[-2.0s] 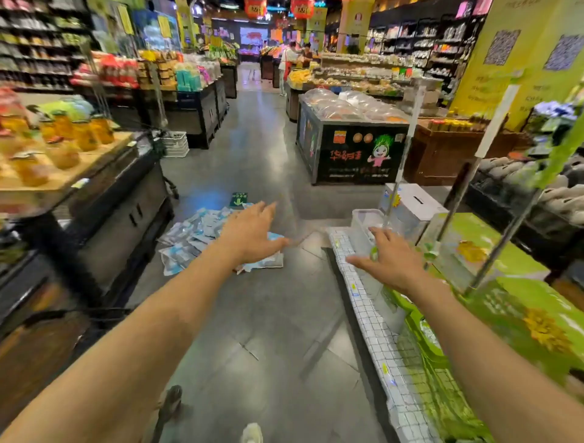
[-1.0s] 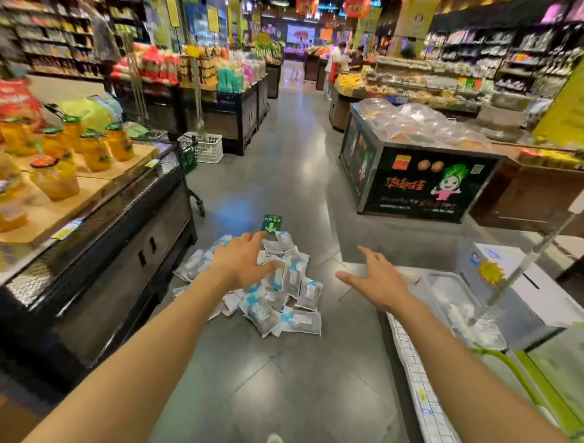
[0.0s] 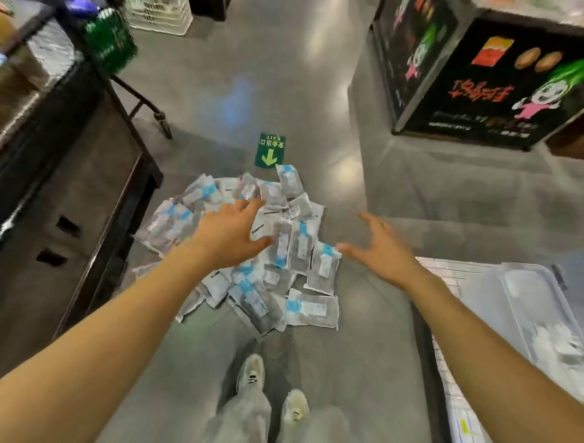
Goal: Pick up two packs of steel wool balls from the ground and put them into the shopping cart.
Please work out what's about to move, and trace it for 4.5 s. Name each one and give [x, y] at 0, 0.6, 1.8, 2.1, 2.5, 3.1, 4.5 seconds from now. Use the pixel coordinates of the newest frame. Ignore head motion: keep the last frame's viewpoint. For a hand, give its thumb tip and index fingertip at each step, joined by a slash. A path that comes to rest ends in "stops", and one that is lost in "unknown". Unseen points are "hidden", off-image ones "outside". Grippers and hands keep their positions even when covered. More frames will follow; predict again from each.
steel wool pack, white and blue: [255, 306] [255, 306] [270, 289] [266, 274] [267, 224] hidden hidden
steel wool pack, white and blue: [312, 310] [312, 310] [307, 292] [307, 282] [334, 225] outside hidden
left hand: [272, 235]/[261, 196] [265, 280]/[256, 268] [269, 286]/[263, 277] [265, 272]/[261, 263] [269, 223]/[262, 209] unknown
right hand: [335, 246]/[359, 214] [294, 291]/[301, 271] [303, 286]/[307, 276] [305, 274]/[308, 266] [332, 209]/[337, 201] unknown

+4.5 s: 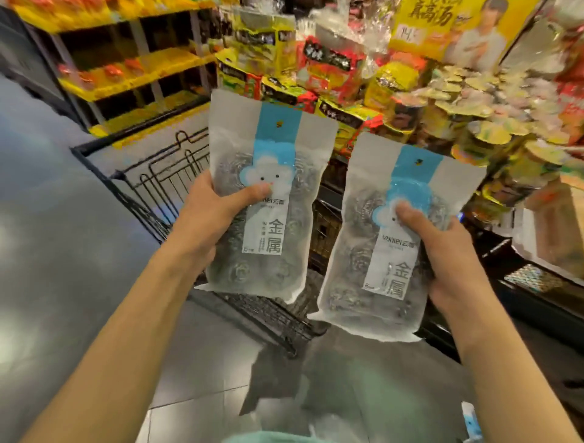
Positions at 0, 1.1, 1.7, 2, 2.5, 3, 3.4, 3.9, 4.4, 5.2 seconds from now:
steel wool pack, white and blue: [265, 201] [264, 212] [267, 234] [273, 235] [273, 228] [267, 183] hidden hidden hidden hidden
steel wool pack, white and blue: [392, 239] [308, 255] [318, 275] [321, 277] [313, 272] stops
left hand: [271, 190]/[252, 174] [270, 216]/[273, 207] [270, 238]/[278, 237] [276, 238]/[285, 228] [280, 233]/[288, 223] [351, 156]/[369, 132] [541, 287]/outside outside outside outside
right hand: [399, 208]/[403, 194] [294, 231]/[311, 230] [301, 256]/[311, 248] [303, 255]/[314, 249] [301, 252]/[318, 242] [372, 173]/[420, 164] [577, 366]/outside unknown

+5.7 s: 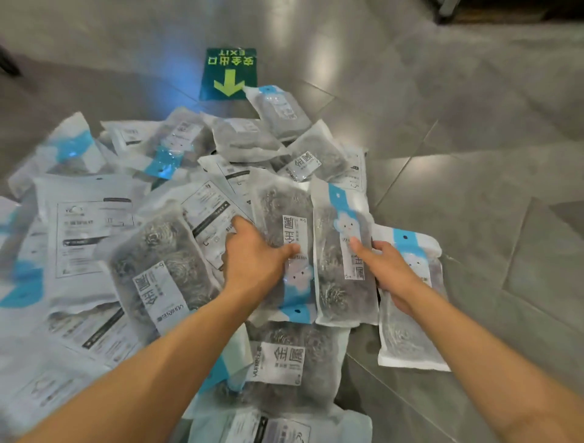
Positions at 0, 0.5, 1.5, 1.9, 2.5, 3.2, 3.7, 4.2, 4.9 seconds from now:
steel wool pack, white and blue: [285, 245] [270, 216] hidden hidden hidden hidden hidden hidden hidden
steel wool pack, white and blue: [345, 254] [370, 249] hidden hidden hidden hidden hidden hidden hidden
left hand: [303, 244]/[257, 230] [271, 223]/[256, 205] unknown
right hand: [349, 238]/[358, 243] [370, 243]/[377, 231] unknown

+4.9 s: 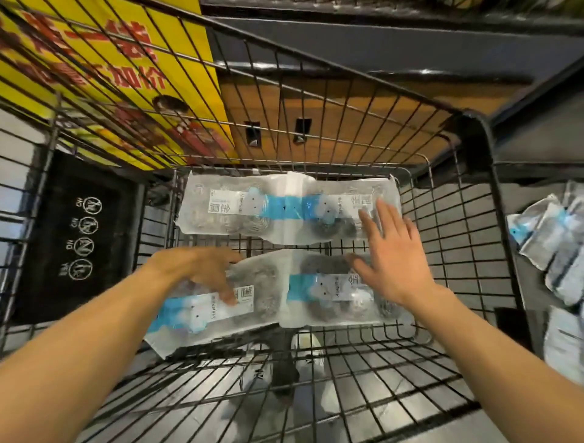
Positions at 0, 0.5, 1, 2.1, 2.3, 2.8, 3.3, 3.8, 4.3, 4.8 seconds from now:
steel wool pack, white and blue: [219, 306] [233, 294] [233, 294] hidden hidden hidden hidden hidden hidden hidden
left hand: [232, 307]/[245, 278] [268, 237]/[265, 192] unknown
right hand: [347, 256]/[364, 208] [335, 239]/[369, 182] unknown

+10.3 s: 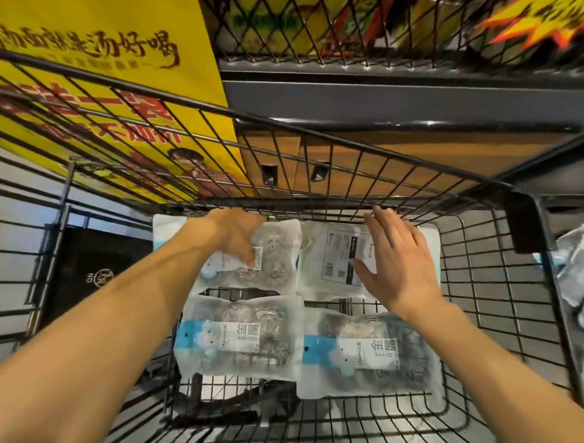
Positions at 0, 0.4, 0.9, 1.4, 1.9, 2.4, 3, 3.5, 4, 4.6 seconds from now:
steel wool pack, white and blue: [233, 256] [257, 257] [257, 257] hidden hidden hidden hidden hidden hidden hidden
left hand: [254, 267]/[257, 231] [262, 235]/[257, 200] unknown
right hand: [352, 257]/[370, 213] [352, 262]/[386, 207] unknown

